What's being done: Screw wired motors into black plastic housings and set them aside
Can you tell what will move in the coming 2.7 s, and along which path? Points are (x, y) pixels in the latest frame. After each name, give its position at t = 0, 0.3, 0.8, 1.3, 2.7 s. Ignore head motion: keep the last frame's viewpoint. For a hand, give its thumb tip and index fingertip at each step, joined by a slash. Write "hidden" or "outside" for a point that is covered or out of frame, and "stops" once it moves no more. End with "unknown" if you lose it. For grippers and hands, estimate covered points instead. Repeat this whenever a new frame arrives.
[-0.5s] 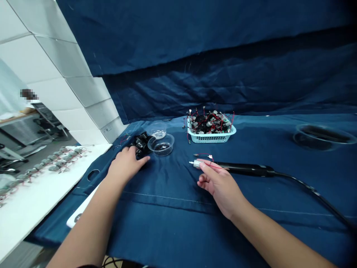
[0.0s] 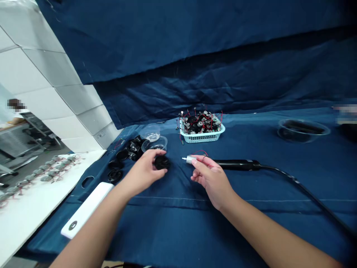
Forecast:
small silver motor with wires: (190, 159) (186, 165) (183, 168) (180, 169) (175, 176)
round black plastic housing: (162, 162) (176, 164) (175, 170) (172, 173) (173, 181)
left hand: (165, 169)/(164, 154) (178, 172)/(178, 154) (177, 165)/(173, 158) (164, 160)/(172, 158) (168, 167)/(176, 165)
right hand: (191, 159)/(190, 158) (187, 166)/(186, 161) (183, 168)/(182, 165) (179, 175)/(179, 166) (174, 184)/(172, 176)

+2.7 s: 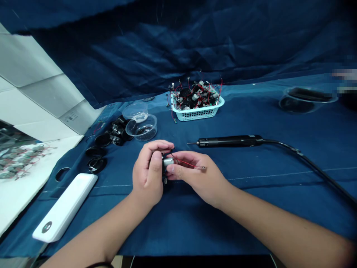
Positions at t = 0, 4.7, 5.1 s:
round black plastic housing: (164, 170) (177, 206) (180, 177)
left hand: (158, 151)/(168, 147) (205, 221)/(204, 200) (205, 200)/(189, 159)

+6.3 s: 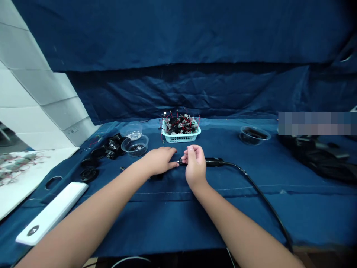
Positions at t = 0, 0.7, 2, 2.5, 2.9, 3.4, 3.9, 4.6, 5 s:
round black plastic housing: (157, 176) (164, 183) stops
black corded electric screwdriver: (208, 162) (212, 163) (217, 153) (216, 154) (218, 156) (218, 152) (217, 152) (211, 156) (210, 156)
left hand: (177, 165)/(175, 155) (197, 168)/(195, 162) (141, 145)/(141, 146) (141, 141)/(140, 141) (167, 174)/(169, 170) (169, 185)/(175, 182) (168, 183)/(174, 183) (169, 187)/(171, 185) (168, 185)/(170, 185)
right hand: (189, 145)/(188, 148) (214, 161)/(212, 160) (216, 139)/(215, 144) (215, 139)/(215, 144) (217, 139)/(215, 145) (209, 141)/(210, 148) (209, 141)/(210, 148) (203, 144)/(203, 151) (202, 144)/(203, 152)

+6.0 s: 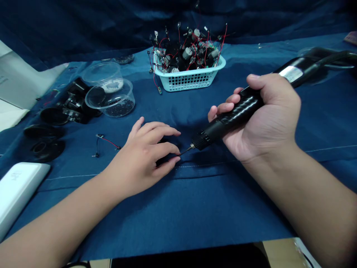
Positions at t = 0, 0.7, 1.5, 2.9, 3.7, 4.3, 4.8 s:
round black plastic housing: (164, 160) (164, 160) (164, 160) (153, 144) (169, 156) (173, 157) (173, 157)
black corded electric screwdriver: (250, 103) (250, 102) (253, 102) (279, 98) (280, 101) (279, 100) (275, 107)
left hand: (177, 157)/(178, 157) (174, 155)/(176, 156) (177, 155)/(177, 156) (164, 155)/(157, 134) (181, 166)/(172, 145) (185, 169)/(175, 148) (185, 167)/(175, 148)
right hand: (252, 74)/(249, 92) (250, 75)/(249, 93) (254, 71)/(253, 91) (286, 60)/(284, 78) (297, 54)/(296, 78) (293, 60)/(289, 84) (294, 67)/(289, 85)

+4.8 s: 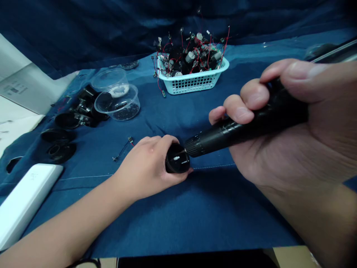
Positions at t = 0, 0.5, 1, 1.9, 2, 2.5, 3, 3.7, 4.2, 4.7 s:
round black plastic housing: (177, 159) (178, 160) (178, 160) (178, 159) (178, 159) (175, 155) (157, 136) hidden hidden hidden
black corded electric screwdriver: (277, 111) (277, 114) (277, 114) (276, 116) (276, 116) (285, 110) (286, 93) stops
left hand: (189, 169)/(179, 150) (187, 168)/(178, 151) (188, 169)/(179, 151) (188, 169)/(179, 150) (188, 169)/(179, 151) (186, 165)/(175, 148) (169, 146)/(158, 125) (175, 159)/(181, 160) (176, 161)/(179, 163) (177, 161)/(181, 164)
right hand: (295, 71)/(290, 89) (288, 69)/(294, 81) (288, 73)/(290, 89) (292, 78)/(285, 95) (274, 71)/(284, 92) (300, 58)/(300, 76) (310, 51)/(305, 69) (301, 52)/(296, 70) (299, 52)/(293, 74) (301, 52)/(293, 73)

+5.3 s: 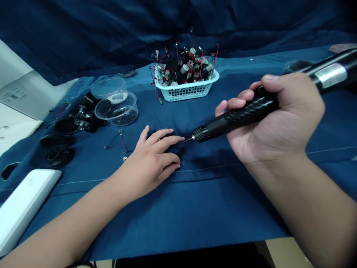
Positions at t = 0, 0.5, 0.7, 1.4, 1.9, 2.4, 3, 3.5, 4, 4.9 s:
round black plastic housing: hidden (158, 151) (158, 151) (158, 151) (154, 143) (163, 149) (170, 155) stops
black corded electric screwdriver: (267, 102) (263, 107) (262, 107) (263, 106) (266, 104) (265, 107) (252, 117) stops
left hand: (176, 163)/(178, 166) (172, 152)/(173, 151) (172, 152)/(174, 151) (173, 150)/(172, 150) (168, 147)/(157, 122) (174, 158)/(162, 140) (180, 164)/(172, 148) stops
right hand: (268, 73)/(267, 87) (265, 75)/(263, 90) (264, 76)/(263, 93) (266, 71)/(263, 91) (270, 72)/(270, 87) (271, 73)/(263, 89) (256, 85)/(254, 103) (249, 86)/(254, 105) (250, 86)/(253, 106) (254, 85)/(253, 107)

